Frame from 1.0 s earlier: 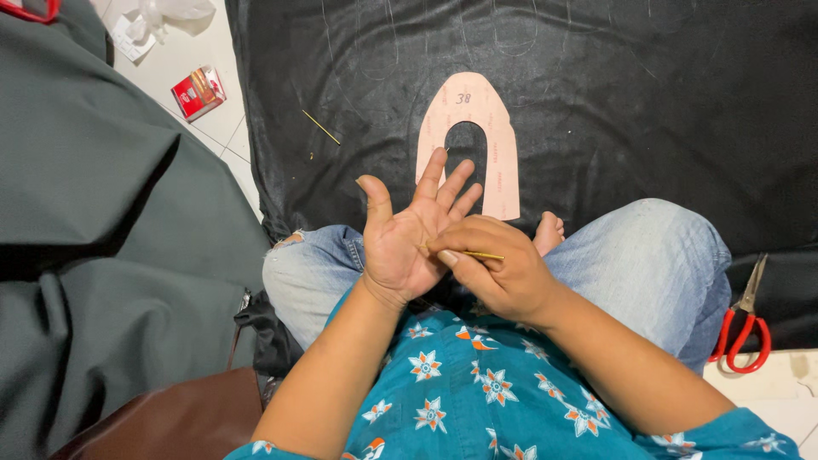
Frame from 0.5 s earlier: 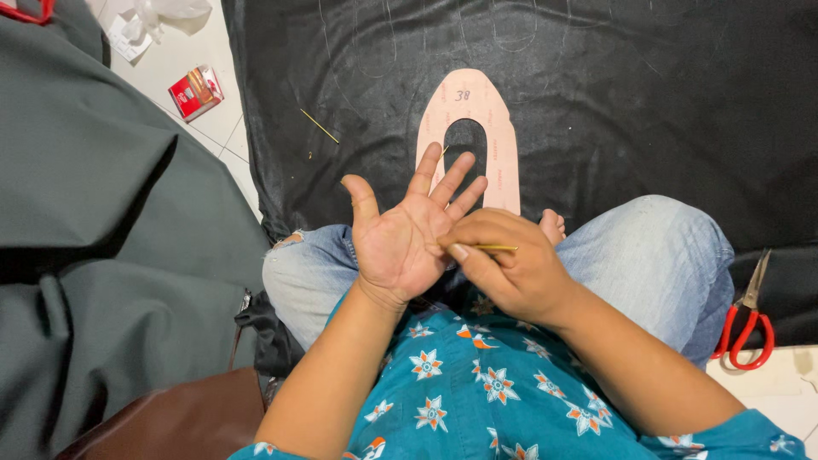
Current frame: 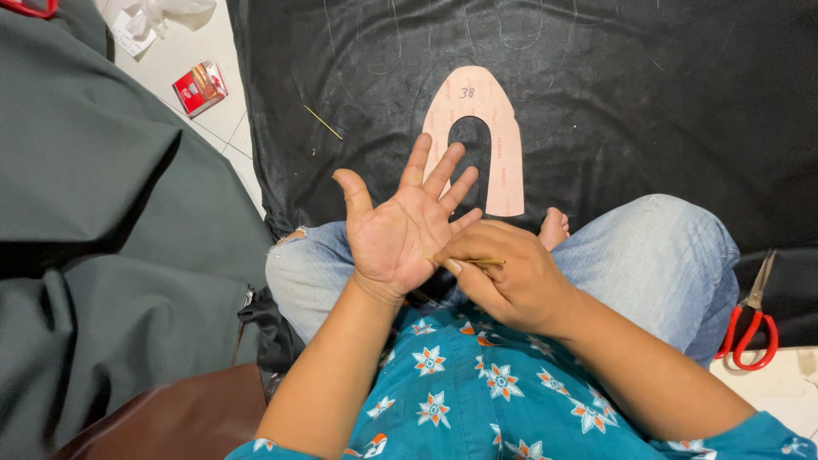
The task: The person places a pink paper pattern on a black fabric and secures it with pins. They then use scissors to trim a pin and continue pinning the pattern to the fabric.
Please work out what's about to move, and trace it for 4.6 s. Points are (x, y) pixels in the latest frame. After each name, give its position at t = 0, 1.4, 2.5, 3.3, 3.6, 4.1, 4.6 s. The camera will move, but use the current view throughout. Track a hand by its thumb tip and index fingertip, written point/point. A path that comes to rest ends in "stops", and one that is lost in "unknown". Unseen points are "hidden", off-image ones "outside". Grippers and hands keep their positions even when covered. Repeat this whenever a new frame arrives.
pink U-shaped paper pattern: (470, 106) (470, 106) (478, 86) (457, 90) stops
thin gold pin-like stick: (470, 261) hidden hidden (520, 139) stops
thin yellow pin-like stick: hidden (435, 165) (371, 142) stops
left hand: (331, 172)/(432, 133) (418, 166)/(417, 160) (375, 165)/(365, 154) (411, 170)/(413, 136) (373, 146)/(366, 123) (392, 165)/(384, 150) (411, 178)/(409, 139)
right hand: (460, 272)/(443, 259) (519, 163)/(506, 145) (523, 145)/(537, 139) (502, 146)/(517, 126) stops

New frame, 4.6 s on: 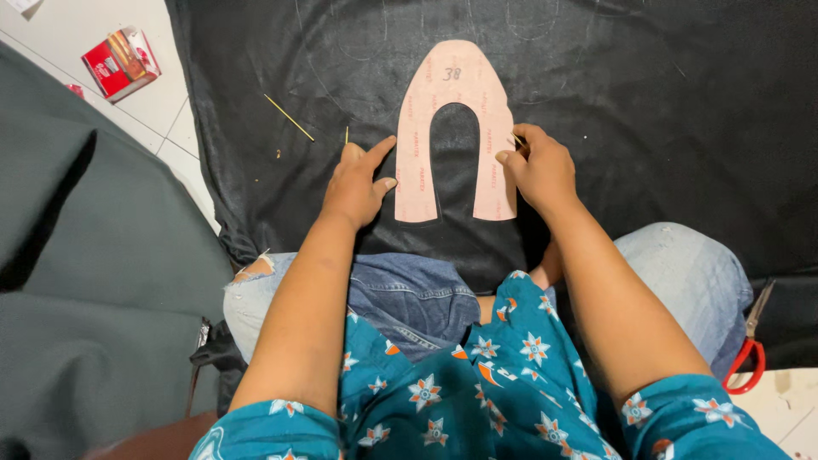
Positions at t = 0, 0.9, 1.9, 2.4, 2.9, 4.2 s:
left hand: (394, 185)/(392, 139) (403, 204)/(395, 144) stops

